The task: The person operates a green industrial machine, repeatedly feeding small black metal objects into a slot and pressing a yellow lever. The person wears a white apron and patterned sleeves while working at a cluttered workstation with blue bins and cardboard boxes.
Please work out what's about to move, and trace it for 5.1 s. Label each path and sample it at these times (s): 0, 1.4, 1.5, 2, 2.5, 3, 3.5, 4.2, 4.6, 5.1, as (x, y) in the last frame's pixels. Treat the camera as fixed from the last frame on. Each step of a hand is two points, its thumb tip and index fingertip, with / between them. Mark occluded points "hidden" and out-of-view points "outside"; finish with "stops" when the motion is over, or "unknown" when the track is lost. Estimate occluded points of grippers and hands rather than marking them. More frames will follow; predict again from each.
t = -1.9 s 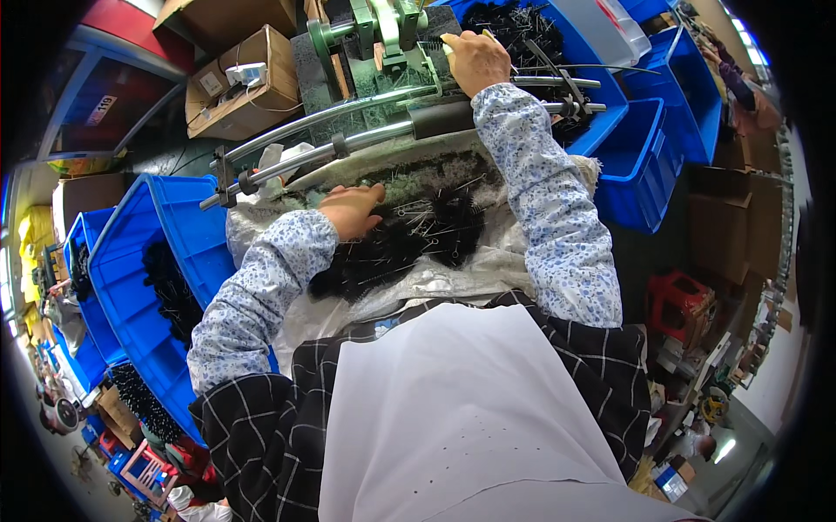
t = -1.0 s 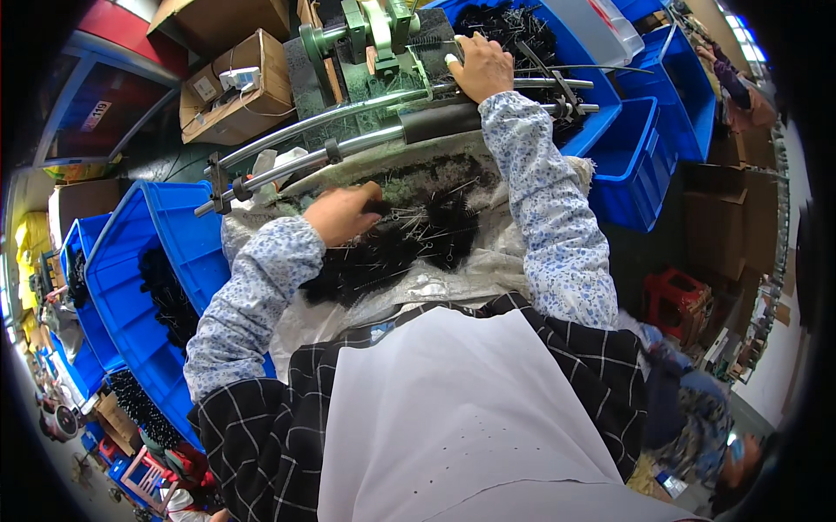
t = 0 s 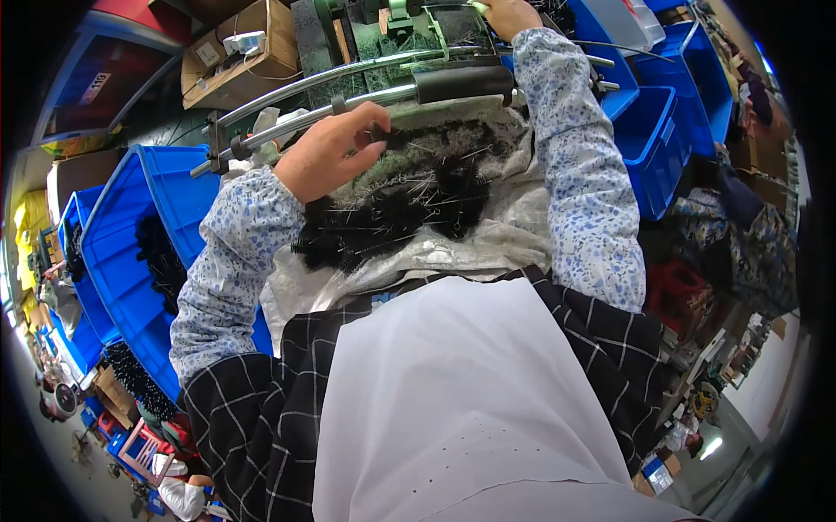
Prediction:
sliding machine carriage with black grip: (461, 84) (461, 84) (447, 80) (387, 92) (456, 78) (456, 78) (456, 78) (442, 80) (387, 90) (451, 76)
small black wire brush: (387, 137) (430, 4) (432, 6) (388, 17) (449, 6) hidden hidden hidden hidden hidden
small black wire brush: hidden hidden (376, 166) (381, 159) (382, 146) (403, 112) (434, 12) (434, 9) (389, 16) (449, 7)
small black wire brush: hidden hidden hidden hidden hidden hidden hidden hidden (374, 160) (373, 137)
left hand: (377, 151)/(382, 128) (387, 187)/(398, 163) (377, 178)/(384, 153) (378, 168)/(383, 145) (375, 160)/(379, 138) (403, 128)/(400, 103) (362, 222)/(369, 200) (359, 176)/(367, 155) (370, 174)/(379, 152) (365, 153)/(367, 128)
right hand: (476, 4)/(476, 1) (450, 14)/outside (459, 21)/(464, 0) (413, 24)/(416, 13) (476, 2)/(476, 4) (423, 123)/(415, 100) (456, 16)/(447, 5) (455, 21)/(457, 3) (413, 23)/(414, 9) (492, 2)/outside

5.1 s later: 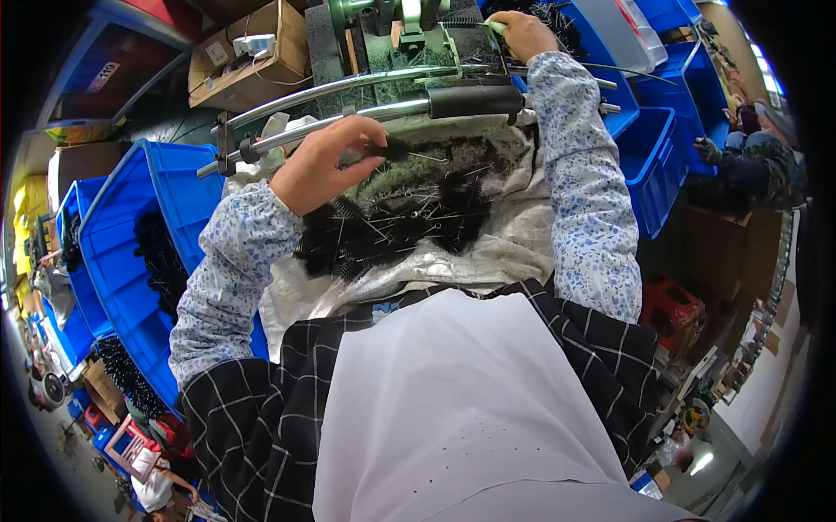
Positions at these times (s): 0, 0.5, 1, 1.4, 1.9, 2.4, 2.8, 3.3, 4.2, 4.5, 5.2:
sliding machine carriage with black grip: (474, 100) (474, 100) (474, 100) (474, 100) (463, 99) (410, 105) (460, 99) (460, 99) (460, 99) (457, 97) (446, 100)
small black wire brush: (383, 149) (420, 103) (449, 27) (445, 26) (452, 24) (409, 28) (458, 22) hidden hidden hidden hidden
small black wire brush: hidden hidden (351, 203) (358, 179) (359, 174) (371, 167) (369, 151) (400, 132) (435, 22) (448, 26) (439, 25)
small black wire brush: hidden hidden hidden hidden hidden hidden hidden hidden hidden (313, 168) (330, 158)
left hand: (374, 164)/(377, 140) (387, 163)/(385, 119) (355, 217)/(357, 196) (369, 196)/(365, 174) (369, 192)/(368, 167) (365, 178)/(376, 156) (356, 165)/(362, 142) (389, 151)/(390, 125) (328, 217)/(329, 194) (325, 186)/(323, 159) (327, 169)/(332, 143)
right hand: (505, 21)/(496, 16) (436, 98)/(426, 82) (471, 33)/(463, 21) (465, 31)/(458, 21) (473, 37)/(478, 19) (431, 39)/(435, 27) (487, 21)/(489, 19) (417, 140)/(407, 123) (458, 28)/(447, 19) (467, 37)/(475, 17) (464, 38)/(466, 22)

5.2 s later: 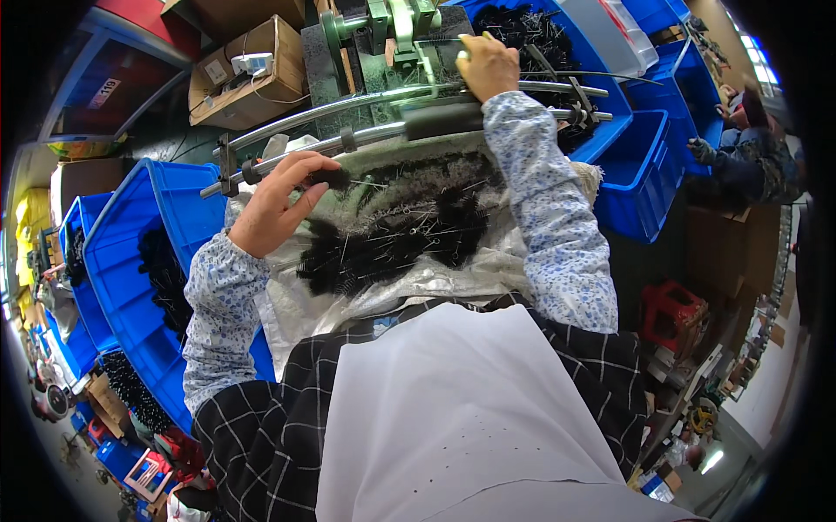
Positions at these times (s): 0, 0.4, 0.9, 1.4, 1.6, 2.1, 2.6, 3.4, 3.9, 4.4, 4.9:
sliding machine carriage with black grip: (441, 120) (460, 119) (460, 119) (460, 119) (460, 119) (426, 124) (448, 120) (458, 118) (458, 118) (458, 118) (390, 129)
small black wire brush: (435, 42) (494, 25) hidden hidden hidden hidden hidden hidden hidden hidden hidden
small black wire brush: (330, 177) (363, 168) (424, 76) (442, 45) (437, 39) (423, 44) (442, 42) hidden hidden hidden hidden
small black wire brush: hidden hidden hidden hidden hidden (312, 206) (322, 173) (384, 132) (443, 44) (442, 37) (397, 47)
small black wire brush: hidden hidden hidden hidden hidden hidden hidden hidden (344, 281) (345, 275) (324, 234)
left hand: (328, 189)/(332, 163) (352, 182)/(359, 155) (353, 203)/(358, 166) (320, 249)/(331, 227) (316, 249)/(329, 223) (315, 219)/(326, 192) (318, 188)/(325, 166) (378, 157)/(371, 126) (349, 299)/(338, 270) (349, 285)/(345, 260) (317, 250)/(315, 224)
right hand: (460, 55)/(462, 39) (523, 30)/(519, 24) (448, 89)/(440, 76) (464, 49)/(454, 38) (456, 45)/(450, 32) (446, 57)/(448, 40) (462, 54)/(465, 43) (414, 125)/(406, 108) (460, 48)/(456, 37) (465, 49)/(466, 32) (421, 57)/(423, 45)

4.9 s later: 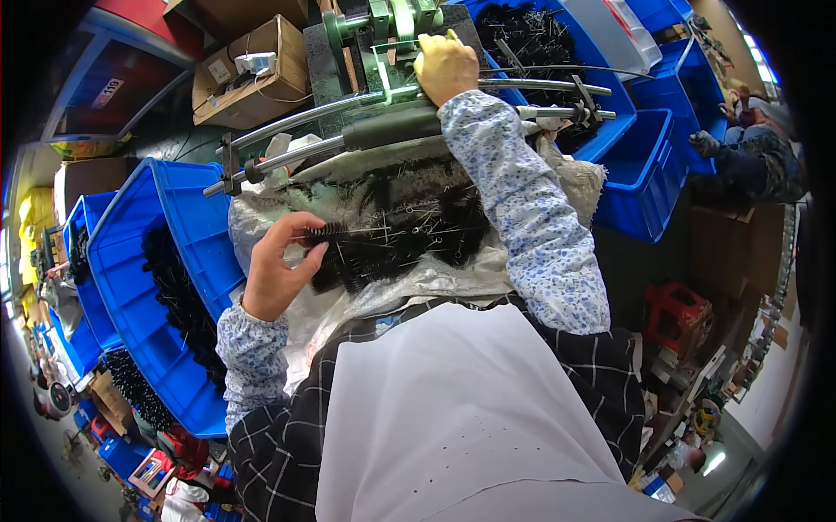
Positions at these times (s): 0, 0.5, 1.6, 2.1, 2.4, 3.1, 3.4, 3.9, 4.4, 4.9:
sliding machine carriage with black grip: (392, 128) (460, 118) (460, 118) (460, 118) (460, 118) (457, 117) (424, 122) (453, 115) (462, 116) (462, 116)
small black wire brush: (398, 46) (470, 34) hidden hidden hidden hidden hidden hidden hidden hidden
small black wire brush: (327, 234) (343, 210) hidden hidden hidden hidden hidden hidden hidden hidden
small black wire brush: hidden hidden hidden (407, 139) (439, 43) (451, 38) (420, 41) (446, 41) hidden hidden
small black wire brush: hidden hidden hidden hidden (373, 264) (368, 239) (365, 230) (349, 219) (388, 179) (454, 47)
left hand: (320, 249)/(318, 224) (340, 225)/(327, 198) (352, 253)/(357, 229) (376, 263)/(367, 215) (372, 281)/(376, 251) (368, 254)/(372, 229) (365, 246)/(368, 218) (341, 232)/(343, 210) (381, 192)/(383, 171) (359, 204)/(384, 184)
right hand: (422, 55)/(425, 43) (490, 36)/(487, 28) (445, 205)/(438, 194) (428, 140)/(415, 125) (463, 46)/(457, 41) (467, 52)/(474, 33) (443, 55)/(445, 39) (467, 44)/(471, 38) (503, 58)/(503, 49) (474, 53)/(472, 41)

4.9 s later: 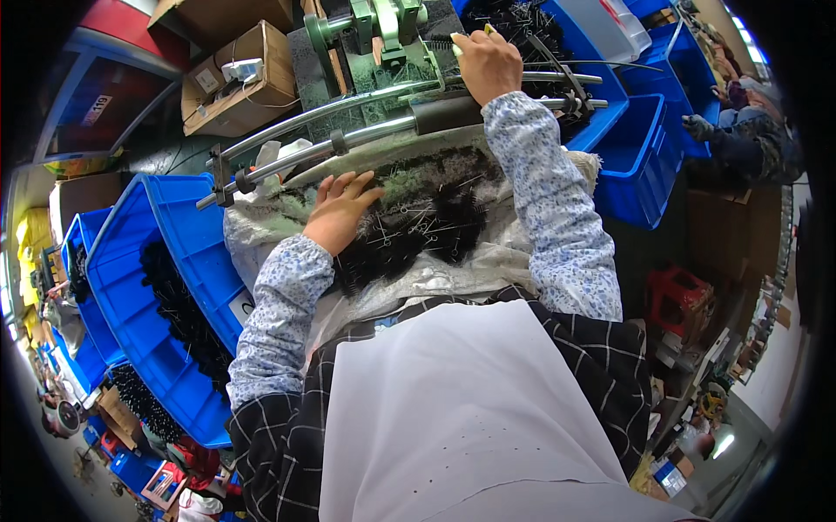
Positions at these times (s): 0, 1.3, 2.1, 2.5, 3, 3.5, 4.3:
sliding machine carriage with black grip: (448, 114) (379, 131) (448, 115) (448, 115) (448, 115) (419, 120) (452, 116)
small black wire brush: (439, 44) (381, 46) hidden hidden hidden hidden hidden
small black wire brush: hidden (347, 194) (397, 160) (435, 42) (421, 35) (410, 40) hidden
small black wire brush: hidden hidden hidden hidden (408, 234) (385, 225) (396, 187)
left hand: (353, 208)/(376, 186) (348, 209)/(345, 183) (392, 173)/(390, 153) (414, 251)/(421, 220) (403, 241)/(410, 223) (381, 238)/(390, 218) (382, 203)/(383, 179)
right hand: (459, 49)/(456, 37) (404, 53)/(406, 41) (490, 76)/(486, 61) (455, 49)/(448, 40) (446, 40)/(437, 29) (433, 48)/(436, 38) (484, 25)/(483, 25)

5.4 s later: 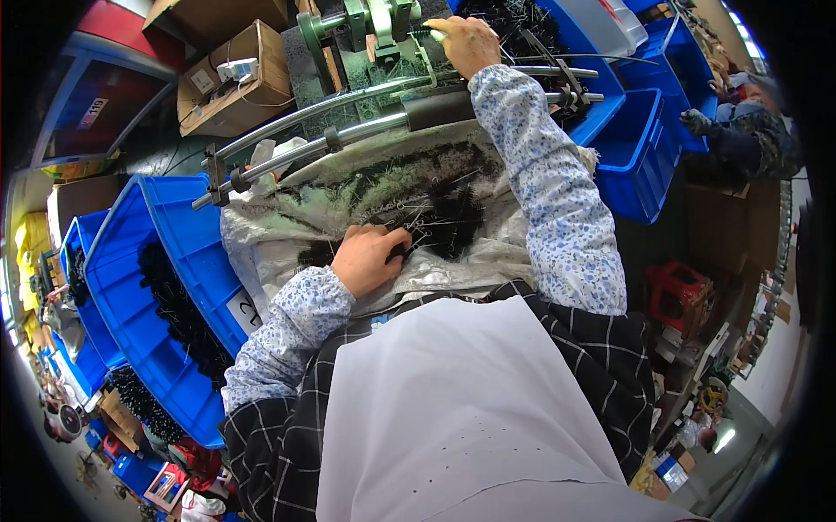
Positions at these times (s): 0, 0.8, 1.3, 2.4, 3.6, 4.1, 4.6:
sliding machine carriage with black grip: (440, 111) (384, 123) (450, 109) stops
small black wire brush: (417, 31) (380, 41) hidden hidden hidden hidden hidden
small black wire brush: (398, 249) (361, 212) (373, 193) (419, 33) (432, 29) hidden hidden
small black wire brush: hidden hidden hidden (402, 224) (361, 188) (408, 157) (494, 283)
left hand: (400, 258)/(403, 242) (361, 223)/(366, 203) (369, 207)/(371, 183) (398, 233)/(404, 212) (358, 205)/(361, 180) (406, 174)/(407, 147) (453, 249)/(485, 241)
right hand: (441, 35)/(430, 24) (407, 48)/(410, 36) (482, 23)/(483, 25) (441, 35)/(432, 25) (463, 29)/(464, 20) (463, 102)/(454, 81) (492, 301)/(495, 267)

